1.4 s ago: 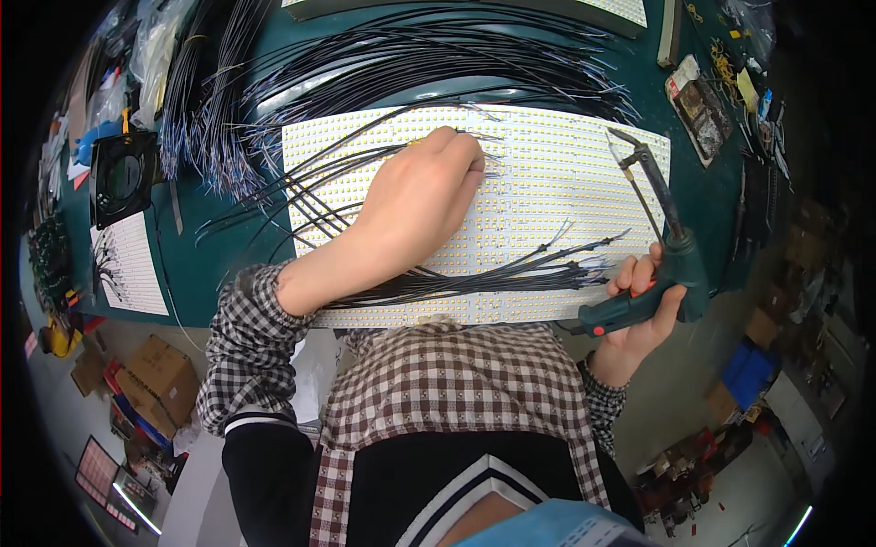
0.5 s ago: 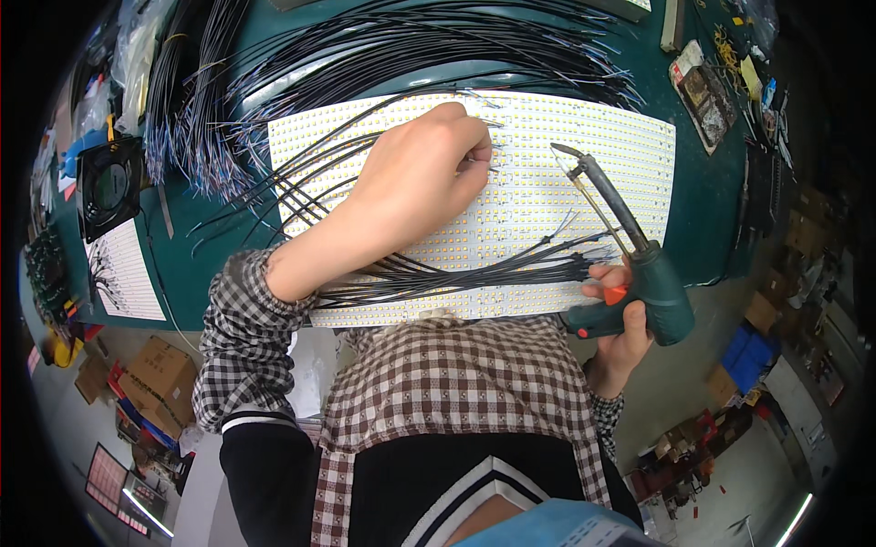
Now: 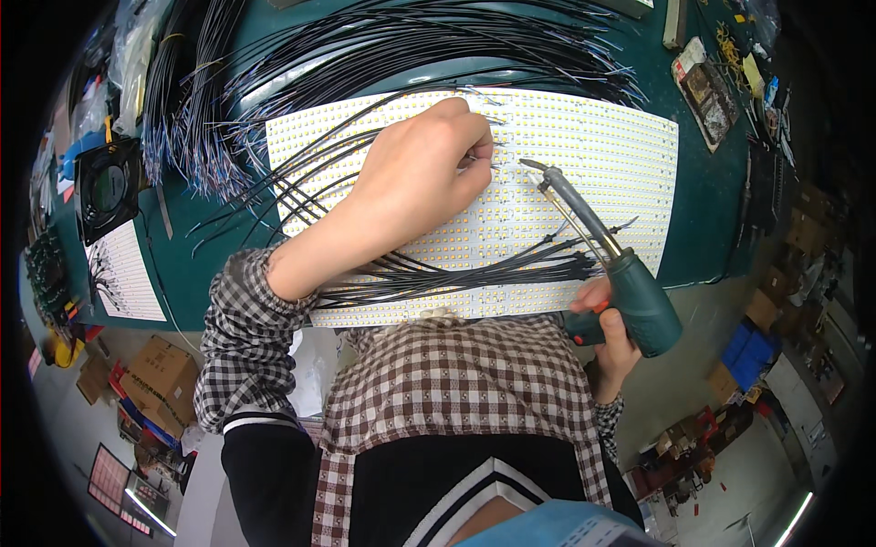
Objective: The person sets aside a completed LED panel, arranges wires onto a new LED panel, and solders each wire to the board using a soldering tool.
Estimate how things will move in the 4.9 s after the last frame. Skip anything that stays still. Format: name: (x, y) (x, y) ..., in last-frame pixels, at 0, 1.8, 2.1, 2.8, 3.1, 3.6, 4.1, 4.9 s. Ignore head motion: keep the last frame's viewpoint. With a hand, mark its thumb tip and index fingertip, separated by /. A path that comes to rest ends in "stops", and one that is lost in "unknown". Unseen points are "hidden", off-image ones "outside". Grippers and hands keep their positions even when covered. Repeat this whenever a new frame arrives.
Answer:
green soldering gun: (627, 271) (606, 271) (603, 270) (632, 268) (633, 269) (620, 273) (609, 274) (601, 271)
left hand: (479, 163)/(473, 157) (476, 164)/(471, 156) (476, 164)/(471, 156) (473, 183)/(471, 171) (478, 165)/(471, 160) stops
right hand: (601, 314)/(597, 289) (570, 313)/(574, 301) (566, 313)/(574, 299) (608, 308)/(596, 281) (609, 307)/(605, 272) (597, 312)/(589, 286) (569, 314)/(576, 298) (561, 314)/(578, 291)

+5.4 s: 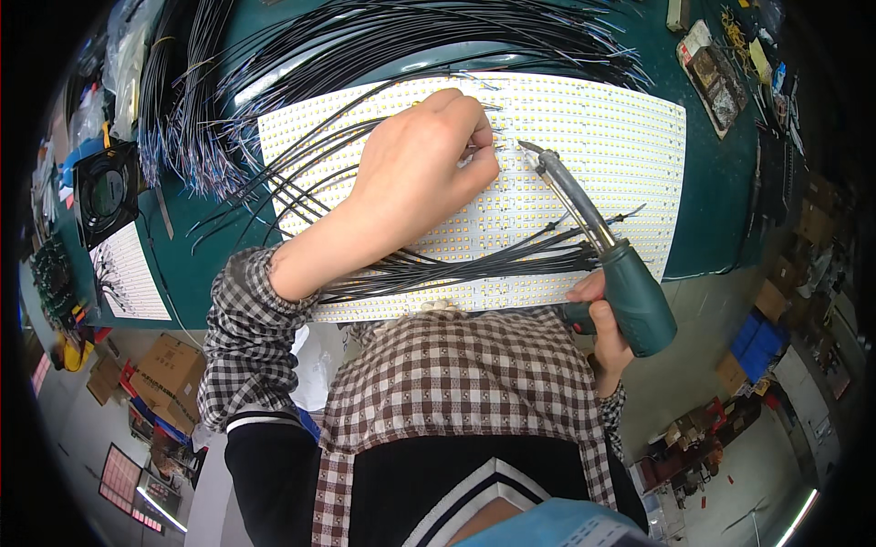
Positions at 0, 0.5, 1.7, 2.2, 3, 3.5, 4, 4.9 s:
green soldering gun: (623, 261) (650, 262) (673, 264) (660, 270) (612, 277) (605, 274) (613, 275) (634, 273)
black lead wire: hidden hidden (336, 222) (342, 202) (342, 198) (342, 196) (341, 198) (339, 202)
left hand: (482, 151)/(472, 143) (479, 163)/(465, 146) (471, 185)/(463, 174) (478, 173)/(473, 165) unknown
right hand: (585, 304)/(585, 291) (620, 301)/(611, 266) (660, 305)/(652, 249) (638, 311)/(633, 263) (568, 319)/(587, 288) (562, 317)/(580, 287) (589, 313)/(581, 300) (600, 310)/(604, 271)

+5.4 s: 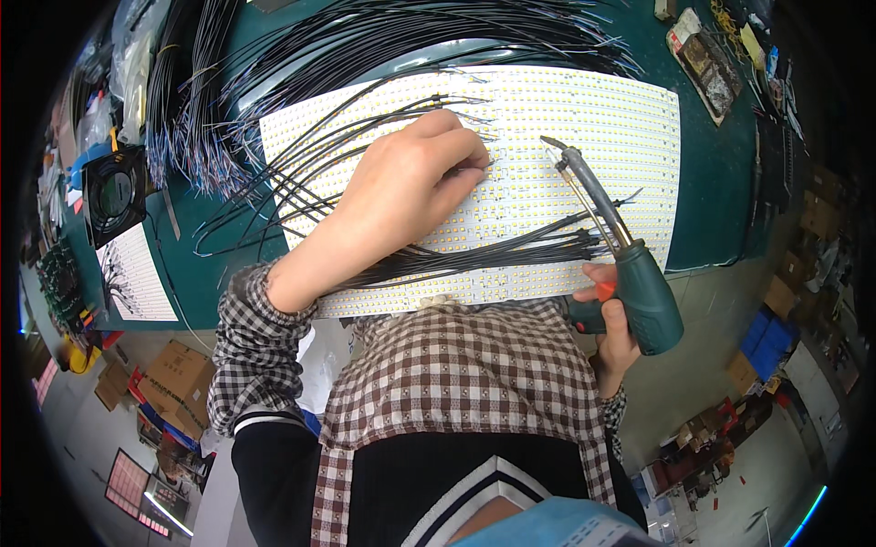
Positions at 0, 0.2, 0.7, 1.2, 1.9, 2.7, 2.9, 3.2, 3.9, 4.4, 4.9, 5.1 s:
green soldering gun: (635, 263) (635, 263) (630, 266) (602, 267) (613, 264) (691, 262) (709, 269) (715, 273) (695, 266) (656, 272) (604, 282) (602, 281)
black lead wire: hidden hidden hidden hidden hidden hidden (457, 252) (432, 234) (345, 234) (343, 229) stops
right hand: (602, 301)/(605, 262) (613, 299)/(603, 264) (598, 304)/(601, 266) (580, 304)/(573, 296) (573, 306)/(580, 283) (684, 304)/(665, 245) (703, 314)/(679, 248) (709, 316)/(685, 250) (692, 312)/(666, 247) (648, 319)/(634, 260) (569, 324)/(575, 304) (578, 318)/(571, 307)

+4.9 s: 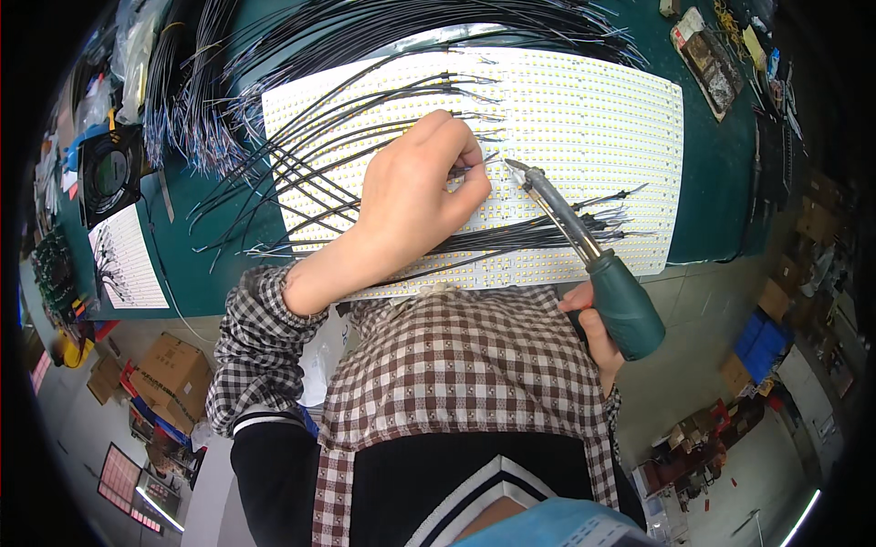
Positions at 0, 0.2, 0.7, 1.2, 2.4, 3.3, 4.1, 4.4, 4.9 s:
green soldering gun: (608, 271) (605, 269) (600, 268) (612, 269) (614, 272) (598, 270) (673, 270) (700, 269) (701, 261)
black lead wire: (345, 205) (344, 205) (343, 205) (343, 205) (346, 191) (346, 191) (343, 173) stops
black lead wire: hidden hidden hidden hidden hidden hidden hidden (457, 236) (373, 210)
left hand: (475, 171)/(465, 165) (473, 171)/(464, 165) (473, 172)/(465, 163) (473, 173)/(463, 164) (480, 167)/(475, 158) (480, 167)/(473, 158) (495, 232)/(502, 206) (498, 241)/(499, 235) (464, 192)/(470, 175)
right hand: (572, 313)/(578, 292) (581, 307)/(573, 296) (576, 304)/(571, 295) (569, 309)/(587, 271) (577, 316)/(583, 286) (559, 308)/(582, 271) (654, 307)/(643, 264) (686, 305)/(679, 245) (685, 303)/(678, 239)

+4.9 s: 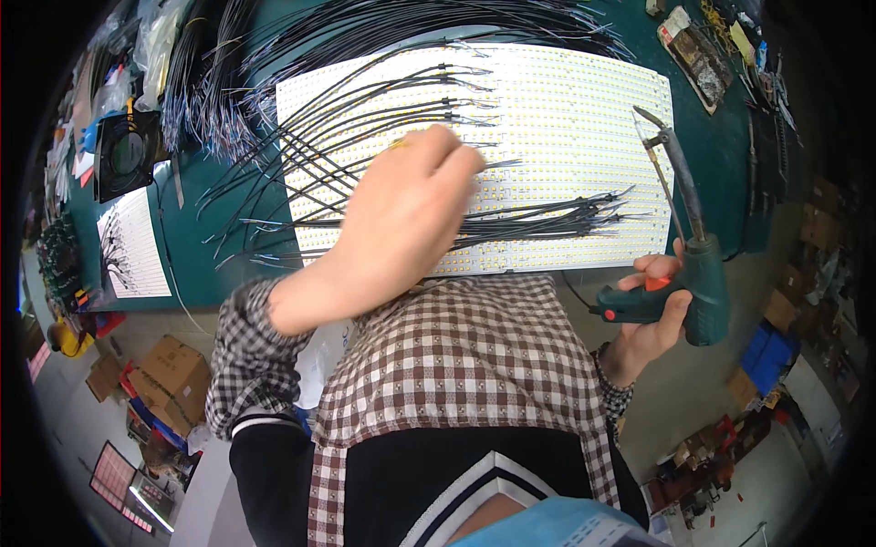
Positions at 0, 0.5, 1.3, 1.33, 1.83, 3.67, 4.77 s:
green soldering gun: (702, 257) (667, 259) (614, 279) (613, 280) (603, 281) stops
black lead wire: (376, 201) (351, 204) (353, 205) stops
left hand: (465, 187)/(471, 170) (463, 168)/(458, 161) (479, 175)/(475, 168) (479, 176)/(474, 168) (476, 179)/(471, 171) (475, 181)/(470, 174) (482, 178)/(473, 172)
right hand: (688, 300)/(679, 238) (656, 301)/(648, 247) (582, 319)/(582, 296) (580, 319)/(581, 296) (571, 317)/(577, 298) (575, 319)/(574, 302) (555, 320)/(579, 283)

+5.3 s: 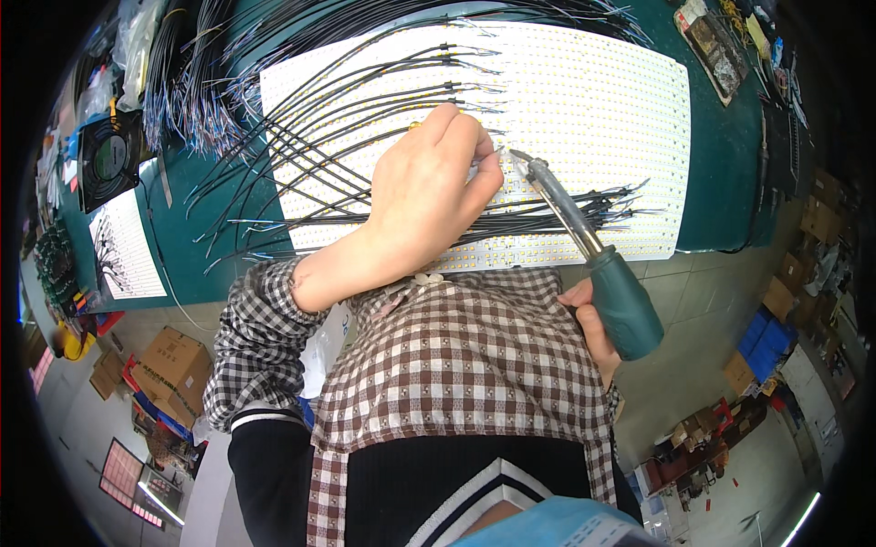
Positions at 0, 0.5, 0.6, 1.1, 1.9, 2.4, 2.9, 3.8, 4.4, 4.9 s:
green soldering gun: (608, 268) (613, 268) (613, 269) (621, 268) (612, 271) (607, 268) (612, 270) (682, 263) (705, 268) (705, 263)
black lead wire: (350, 198) (349, 196) (350, 194) (343, 190) stops
black lead wire: hidden hidden hidden hidden hidden hidden hidden (459, 211) (457, 190) (409, 166)
left hand: (487, 161)/(477, 152) (485, 158)/(475, 151) (486, 158)/(476, 151) (486, 161)/(481, 153) (484, 158)/(481, 150) (482, 157)/(479, 152) (482, 157)/(479, 150) (490, 220)/(487, 208) (476, 189)/(479, 180) (500, 175)/(509, 151)
right hand: (562, 308)/(591, 266) (587, 305)/(581, 294) (587, 305)/(582, 294) (595, 305)/(594, 261) (565, 312)/(590, 273) (562, 308)/(591, 265) (562, 311)/(593, 265) (659, 301)/(649, 264) (682, 312)/(684, 245) (684, 313)/(681, 241)

